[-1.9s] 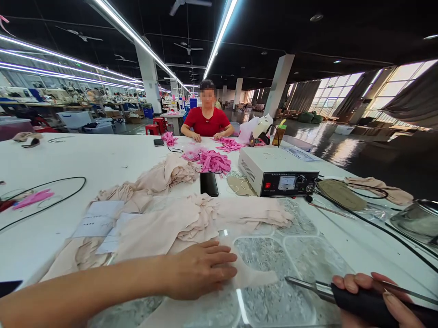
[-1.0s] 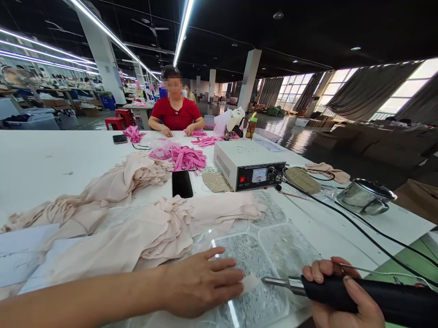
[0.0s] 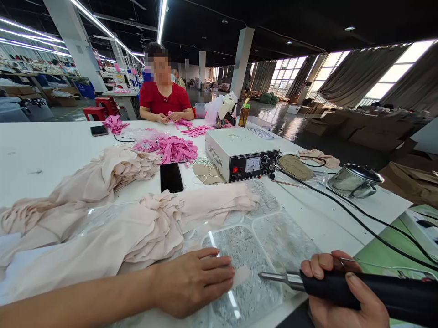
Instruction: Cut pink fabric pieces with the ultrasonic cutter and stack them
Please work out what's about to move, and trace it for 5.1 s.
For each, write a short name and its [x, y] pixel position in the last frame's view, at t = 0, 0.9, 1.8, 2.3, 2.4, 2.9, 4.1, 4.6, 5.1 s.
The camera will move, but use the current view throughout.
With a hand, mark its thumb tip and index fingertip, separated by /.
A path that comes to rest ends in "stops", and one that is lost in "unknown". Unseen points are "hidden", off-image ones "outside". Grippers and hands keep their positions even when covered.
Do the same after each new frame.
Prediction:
black handheld ultrasonic cutter: [356, 292] [351, 289] [339, 278] [335, 276] [334, 275] [329, 274] [318, 269] [309, 263] [302, 270]
pale pink fabric piece: [185, 320] [184, 319] [191, 319] [194, 318] [193, 318] [173, 324] [172, 327] outside outside
left hand: [219, 297]/[231, 286] [220, 298]/[233, 285] [221, 294]/[230, 284] [221, 293]/[228, 288] [221, 292]/[227, 288] [222, 292]/[223, 288] stops
right hand: [348, 273]/[340, 261] [344, 269]/[337, 259] [333, 262]/[323, 251] [330, 259]/[321, 250] [328, 259]/[322, 250] [330, 263]/[324, 254] [314, 255]/[313, 255] [300, 251]/[304, 251] [293, 256]/[293, 257]

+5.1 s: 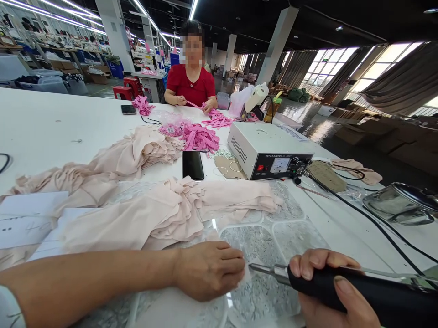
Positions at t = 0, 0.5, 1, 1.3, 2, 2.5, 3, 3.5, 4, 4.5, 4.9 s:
black handheld ultrasonic cutter: [346, 289] [342, 289] [353, 303] [353, 305] [366, 302] [396, 304] [397, 300] [378, 295] [373, 304] [353, 305] [344, 304]
pale pink fabric piece: [186, 304] [187, 304] [187, 304] [186, 305] [189, 304] [204, 282] [207, 275] [205, 277] [204, 280] [201, 286] [200, 287]
left hand: [240, 283]/[239, 280] [240, 283]/[241, 278] [240, 283]/[240, 278] [239, 283]/[240, 277] [240, 287]/[246, 276] [234, 280]/[245, 276] [231, 278]/[231, 273] [226, 280]/[228, 269] [228, 283]/[226, 270] [227, 283]/[227, 272] [223, 283]/[229, 273]
right hand: [337, 272]/[332, 271] [330, 272]/[329, 272] [350, 287]/[343, 288] [345, 286]/[342, 288] [344, 278]/[346, 277] [351, 272]/[351, 268] [352, 268]/[350, 263] [346, 266]/[347, 261] [364, 283]/[356, 276] [343, 283]/[336, 282] [333, 283]/[332, 283]

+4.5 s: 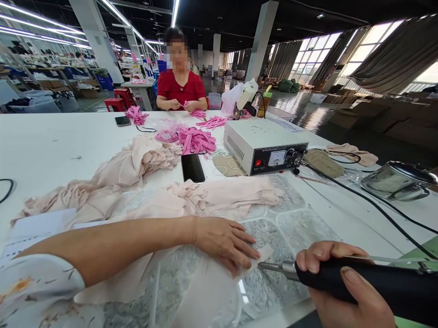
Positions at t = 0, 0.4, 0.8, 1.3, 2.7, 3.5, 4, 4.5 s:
black handheld ultrasonic cutter: [354, 280] [345, 280] [336, 281] [331, 280] [322, 289] [348, 283] [376, 287] [396, 280]
pale pink fabric piece: [214, 283] [213, 285] [212, 288] [210, 289] [208, 290] [213, 290] [239, 273] [250, 289]
left hand: [238, 278]/[237, 267] [234, 278]/[239, 268] [234, 277]/[239, 272] [235, 279]/[241, 272] [236, 277]/[239, 277] [238, 267]/[241, 264] [232, 304]/[239, 285] [242, 280]/[250, 266]
right hand: [344, 262]/[338, 261] [334, 262]/[334, 263] [331, 266]/[326, 265] [327, 266]/[323, 264] [321, 273]/[314, 269] [349, 271]/[342, 262] [351, 265]/[345, 264] [377, 260]/[361, 255]

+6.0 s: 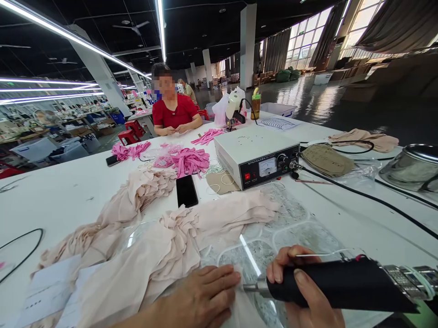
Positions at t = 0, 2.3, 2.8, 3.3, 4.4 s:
black handheld ultrasonic cutter: [330, 285] hidden hidden [286, 269] [353, 305]
pale pink fabric piece: [240, 312] [239, 315] [238, 318] [239, 316] outside
left hand: [231, 312]/[235, 298] [232, 315]/[235, 305] [231, 315]/[234, 304] [232, 312]/[233, 306] outside/[247, 294]

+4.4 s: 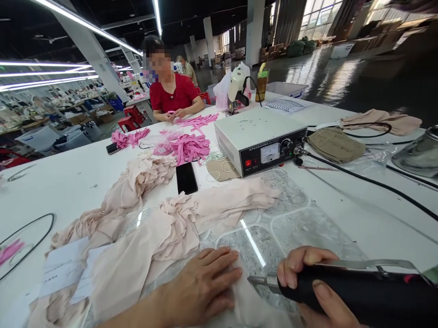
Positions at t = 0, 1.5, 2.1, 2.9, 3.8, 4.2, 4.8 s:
black handheld ultrasonic cutter: [346, 292] [314, 266] [319, 275] [351, 291] [359, 297] [354, 298] [350, 300]
pale pink fabric piece: [245, 303] [245, 302] [246, 305] [248, 308] [247, 308] [252, 308] [255, 315]
left hand: [235, 308]/[242, 274] [239, 318]/[247, 277] [244, 318]/[247, 277] [240, 314]/[245, 283] [234, 311]/[247, 282] [244, 315]/[251, 296] [245, 316]/[253, 300]
right hand: [321, 273]/[312, 268] [292, 250]/[290, 248] [301, 262]/[298, 261] [324, 269]/[319, 270] [333, 279]/[322, 276] [333, 282]/[322, 279] [336, 284]/[324, 279]

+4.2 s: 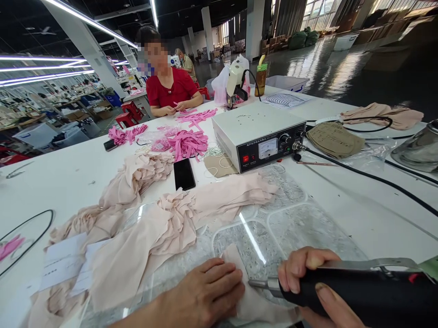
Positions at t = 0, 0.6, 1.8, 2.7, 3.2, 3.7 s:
black handheld ultrasonic cutter: [344, 291] [340, 293] [328, 292] [363, 320] [363, 324] [356, 318]
pale pink fabric piece: [246, 300] [249, 307] [249, 305] [244, 289] [244, 286] [243, 283]
left hand: [238, 307]/[245, 289] [239, 308]/[247, 292] [239, 307]/[248, 294] [230, 302]/[244, 293] [240, 315]/[250, 293] [246, 322]/[253, 292]
right hand: [323, 275]/[313, 272] [327, 277]/[315, 272] [318, 277]/[310, 272] [349, 302]/[335, 294] [345, 303]/[332, 295] [349, 304]/[330, 292]

